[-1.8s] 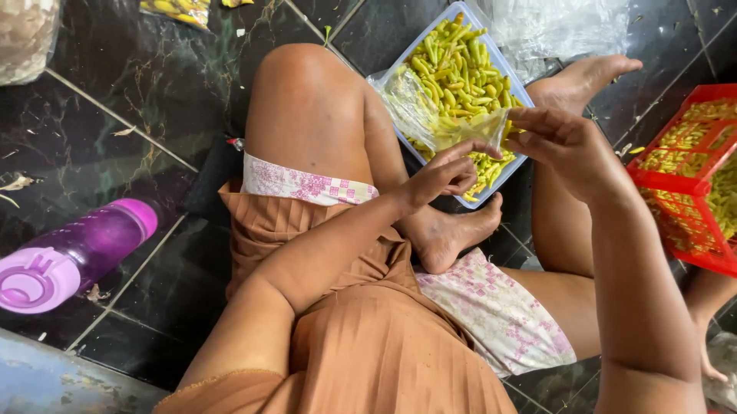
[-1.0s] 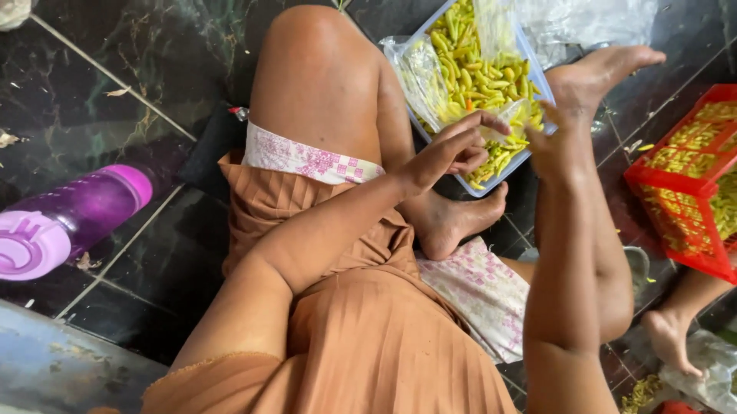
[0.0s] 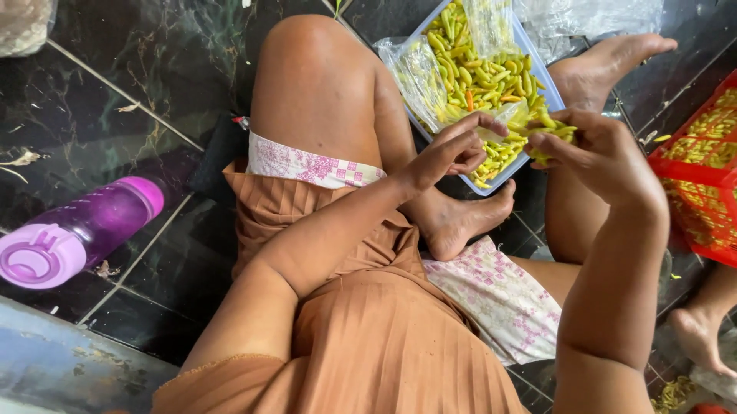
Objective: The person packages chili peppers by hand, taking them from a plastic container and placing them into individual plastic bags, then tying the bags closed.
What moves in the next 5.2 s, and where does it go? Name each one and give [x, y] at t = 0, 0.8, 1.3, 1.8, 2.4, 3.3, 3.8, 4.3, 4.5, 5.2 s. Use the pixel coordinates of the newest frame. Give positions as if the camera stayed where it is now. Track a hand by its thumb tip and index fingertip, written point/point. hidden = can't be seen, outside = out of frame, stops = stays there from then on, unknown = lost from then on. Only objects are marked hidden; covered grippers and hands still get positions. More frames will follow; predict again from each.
clear plastic bag of chilies: [447, 106] [448, 109] [458, 109] [464, 117] [461, 119] [448, 115] [446, 112] [448, 115] [449, 116] [454, 120]
handful of green chilies: [550, 138] [529, 124] [541, 131] [533, 141] hidden hidden hidden hidden hidden hidden
handful of green chilies: hidden hidden hidden hidden hidden [552, 148] [550, 141] [526, 133] [527, 142] hidden
left hand: [486, 135]/[505, 136] [494, 146]/[513, 143] [497, 148]/[523, 143] [495, 137]/[519, 154] [481, 124]/[508, 144] [484, 128]/[513, 150] [482, 125]/[514, 144] [488, 129]/[518, 146] [487, 132]/[515, 148] [483, 132]/[509, 150]
right hand: [536, 143]/[526, 127] [520, 141]/[521, 118] [531, 142]/[540, 110] [552, 162]/[543, 134] [668, 51]/[669, 34] [534, 168]/[529, 146] [546, 154]/[537, 138] [537, 155]/[521, 146] [540, 150]/[533, 131] [538, 138]/[551, 117]

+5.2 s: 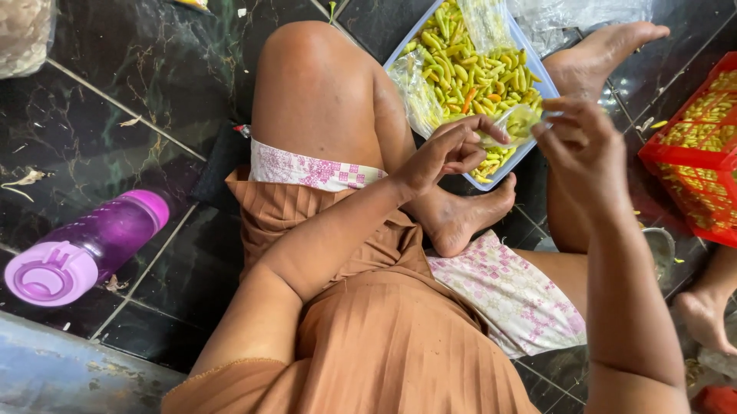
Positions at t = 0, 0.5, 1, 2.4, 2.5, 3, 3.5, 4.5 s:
clear plastic bag of chilies: [449, 117] [504, 144] [543, 214] [530, 213] [527, 228] [481, 247] [513, 260] outside
left hand: [479, 127]/[505, 144] [491, 162]/[521, 190] [502, 196]/[549, 214] [498, 236]/[498, 248] [504, 248]/[489, 253] [477, 269]/[470, 278] [517, 281]/[496, 292] outside
right hand: [533, 130]/[545, 109] [590, 174]/[610, 171] [531, 241]/[580, 183] [594, 204]/[595, 204] [603, 218]/[595, 217] [535, 273]/[531, 289] [574, 317]/[560, 345] [645, 398]/[605, 385]

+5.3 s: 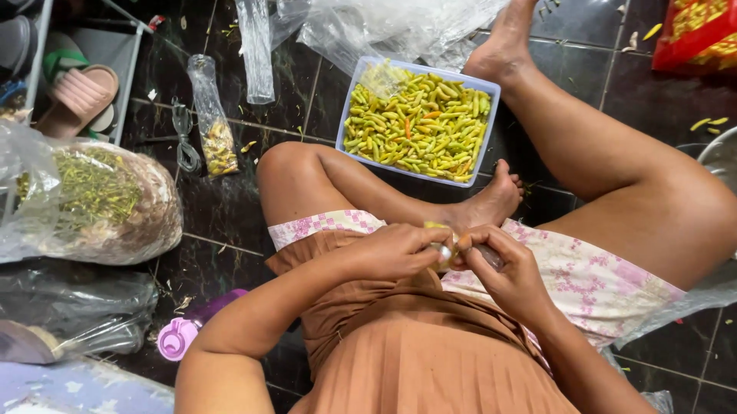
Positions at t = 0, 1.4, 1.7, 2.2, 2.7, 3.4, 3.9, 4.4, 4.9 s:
clear plastic bag of chilies: [443, 244] [442, 230] [427, 213] [428, 208] [445, 215] [443, 215] [433, 206] [434, 231] hidden
left hand: [441, 257]/[456, 243] [433, 247]/[431, 258] [427, 237]/[423, 251] [431, 231]/[429, 249] [432, 229]/[434, 239] [434, 223]/[433, 240] [428, 221]/[428, 210] [438, 234]/[440, 228] [399, 212]/[407, 195]
right hand: [460, 251]/[453, 248] [450, 249]/[461, 230] [442, 231]/[456, 223] [444, 239]/[452, 205] [447, 248]/[477, 245] [434, 240]/[438, 235] [444, 239]/[465, 237] [437, 232]/[467, 235] unknown

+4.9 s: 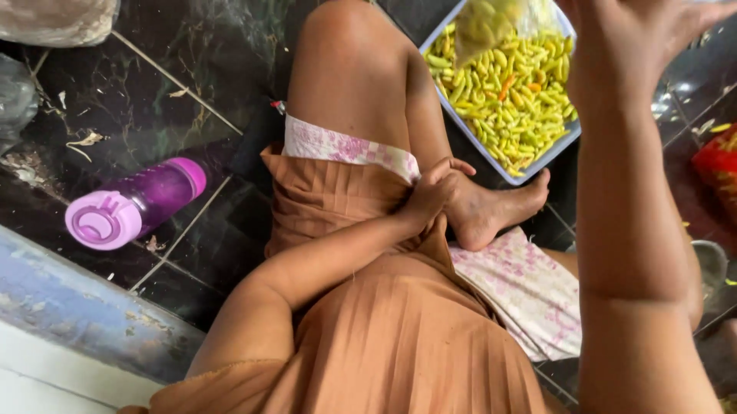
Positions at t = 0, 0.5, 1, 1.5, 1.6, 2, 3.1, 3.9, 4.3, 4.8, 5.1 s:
long clear plastic bag: [537, 16] [535, 54] [533, 92] [491, 120] [475, 118] [446, 107] [444, 103] [455, 76] [485, 63] [480, 54] [474, 56]
handful of green chilies: hidden hidden hidden hidden hidden hidden hidden hidden [549, 101] [603, 122] [565, 111]
left hand: [455, 179]/[474, 167] [470, 192]/[481, 194] [489, 191]/[502, 187] [495, 202]/[507, 177] [490, 195]/[500, 167] [476, 181]/[460, 191] [494, 157]/[495, 165] [498, 148]/[503, 143] [518, 141]/[524, 137] [524, 125]/[522, 127] [532, 126]/[531, 128]

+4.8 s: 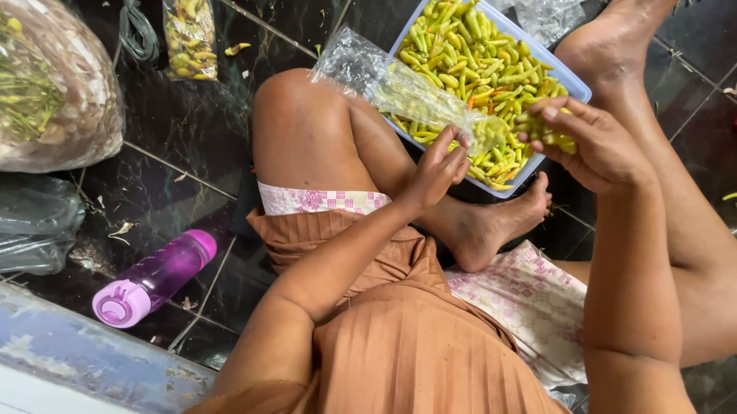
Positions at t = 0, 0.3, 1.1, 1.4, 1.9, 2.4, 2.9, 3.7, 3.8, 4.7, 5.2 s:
long clear plastic bag: [403, 92] [401, 94] [414, 100] [407, 101] [392, 104] [398, 103] [392, 103] [389, 101] [390, 102] [393, 112] [403, 99]
handful of green chilies: [546, 130] [498, 129] [496, 133] hidden hidden hidden hidden hidden hidden hidden hidden
handful of green and orange chilies: hidden hidden hidden hidden hidden [554, 121] [492, 132] hidden hidden hidden hidden
left hand: [467, 148]/[464, 151] [478, 146]/[476, 148] [469, 146]/[479, 148] [462, 141]/[471, 147] [460, 145]/[466, 147] [462, 143]/[473, 142] [465, 146]/[476, 141] [457, 140]/[470, 129] [456, 139]/[469, 131] [467, 147]/[477, 141] [471, 147]/[478, 144]
right hand: [547, 113]/[532, 112] [494, 114]/[491, 122] [497, 140]/[497, 131] [504, 125]/[497, 111] outside [545, 105]/[543, 107] [498, 116]/[490, 116] [475, 137]/[499, 113] [491, 135]/[501, 112] [488, 131]/[484, 116] [503, 130]/[494, 116]

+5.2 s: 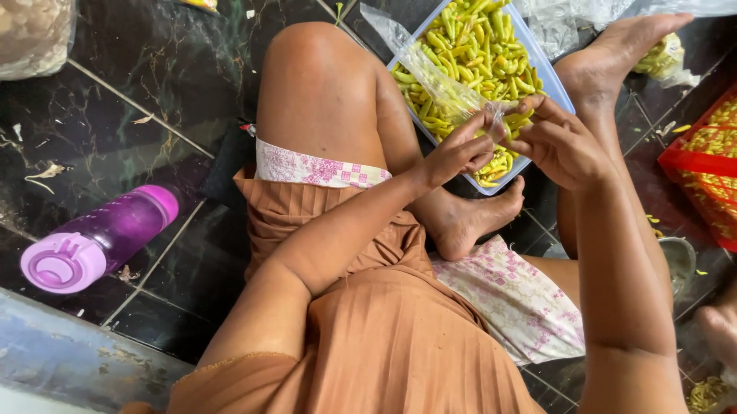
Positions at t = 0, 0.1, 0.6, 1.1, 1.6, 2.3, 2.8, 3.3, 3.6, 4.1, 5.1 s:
long clear plastic bag: [435, 78] [431, 82] [465, 93] [453, 93] [455, 96] [445, 92] [455, 96] [457, 95] [457, 95] [456, 97] [451, 102]
handful of green chilies: hidden hidden hidden hidden [577, 128] [522, 114] hidden hidden hidden hidden hidden
handful of green chilies: hidden hidden hidden hidden hidden hidden hidden hidden hidden [554, 129] [531, 123]
left hand: [498, 138]/[501, 137] [496, 139]/[503, 136] [495, 137]/[509, 137] [487, 131]/[508, 125] [492, 135]/[504, 137] [495, 134]/[507, 134] [497, 137]/[513, 138] [493, 135]/[508, 134] [488, 136]/[506, 123] [491, 135]/[507, 132] [498, 131]/[516, 136]
right hand: [525, 127]/[521, 112] [529, 138]/[523, 117] [559, 105]/[553, 81] [479, 135]/[499, 105] [567, 135]/[571, 117] [518, 125]/[515, 105] [558, 125]/[554, 82] [570, 114]/[582, 100] [473, 146]/[500, 126] [554, 135]/[556, 117] [547, 139]/[532, 104]

